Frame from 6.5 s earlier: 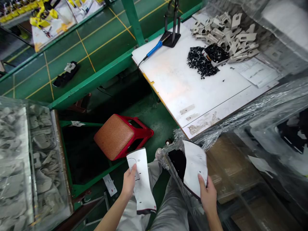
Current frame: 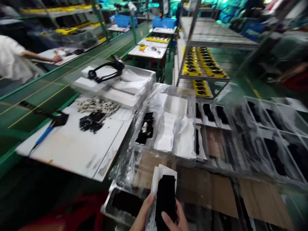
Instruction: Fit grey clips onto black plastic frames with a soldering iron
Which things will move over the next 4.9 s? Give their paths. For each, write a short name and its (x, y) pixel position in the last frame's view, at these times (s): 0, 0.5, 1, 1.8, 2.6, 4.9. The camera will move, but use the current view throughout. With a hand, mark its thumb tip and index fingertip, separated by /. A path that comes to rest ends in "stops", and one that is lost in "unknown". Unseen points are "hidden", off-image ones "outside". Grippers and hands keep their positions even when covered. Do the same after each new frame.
black plastic frame: (166, 201) (153, 220) (151, 227) (133, 230) (121, 219) hidden
black plastic frame: hidden (114, 208) outside (96, 222) hidden hidden
printed white paper sheets: (158, 183) (140, 224) outside outside outside hidden
left hand: (149, 196)/(158, 195) (121, 217)/(126, 203) (117, 222)/(121, 219) (110, 230)/(116, 229) outside unknown
right hand: (168, 214)/(172, 198) (149, 219)/(151, 206) (146, 220)/(149, 215) (129, 221)/(133, 212) (118, 215)/(121, 208) (197, 143)/(199, 144)

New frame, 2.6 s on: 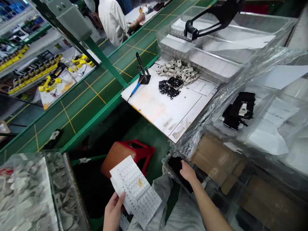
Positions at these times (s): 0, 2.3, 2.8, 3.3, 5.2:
black plastic frame: outside outside outside outside (184, 174)
white paper sheets with black frame: outside outside outside outside (241, 215)
right hand: (178, 167)/(179, 163) outside outside outside (248, 218)/(242, 208)

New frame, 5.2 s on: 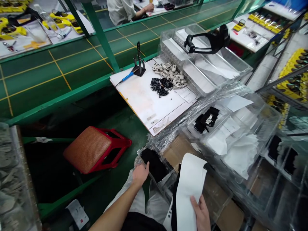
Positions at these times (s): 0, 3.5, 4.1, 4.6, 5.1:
clear tray of black frames: (274, 176) (273, 170) (284, 182) hidden hidden
clear tray of white papers: (231, 132) (231, 132) (238, 123) (234, 122) (234, 124)
stack of black plastic frames: hidden hidden hidden (281, 195) (274, 190)
white paper sheets with red stamps: hidden hidden hidden (271, 212) (275, 183)
left hand: (152, 164)/(149, 162) (219, 157)/(211, 154) (233, 148)/(232, 148) (224, 152)/(219, 150) (255, 181)/(250, 175)
right hand: (193, 194)/(191, 190) (270, 190)/(272, 192) (276, 207)/(275, 209) unknown

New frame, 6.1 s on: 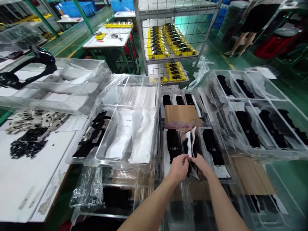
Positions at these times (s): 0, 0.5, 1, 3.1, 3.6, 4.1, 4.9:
stack of black plastic frames: (191, 149) (189, 151) hidden outside outside (61, 229) (73, 223)
white paper sheets with red stamps: (191, 138) (191, 141) hidden hidden outside outside outside
left hand: (189, 160)/(191, 156) (148, 219)/(156, 217) outside/(107, 226) outside outside (97, 203)/(102, 197) (90, 203)/(91, 199)
right hand: (188, 154)/(189, 152) (188, 154)/(198, 154) unknown

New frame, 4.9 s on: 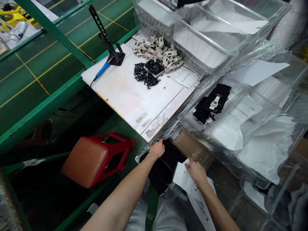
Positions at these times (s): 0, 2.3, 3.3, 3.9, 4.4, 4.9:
white paper sheets with red stamps: (193, 191) (186, 191) (194, 190) (187, 188) (194, 191) (186, 184)
right hand: (185, 165)/(187, 161) (182, 159)/(182, 158) (183, 163)/(183, 166) (177, 158)/(178, 158) (185, 161)/(186, 160) (191, 158)/(190, 160)

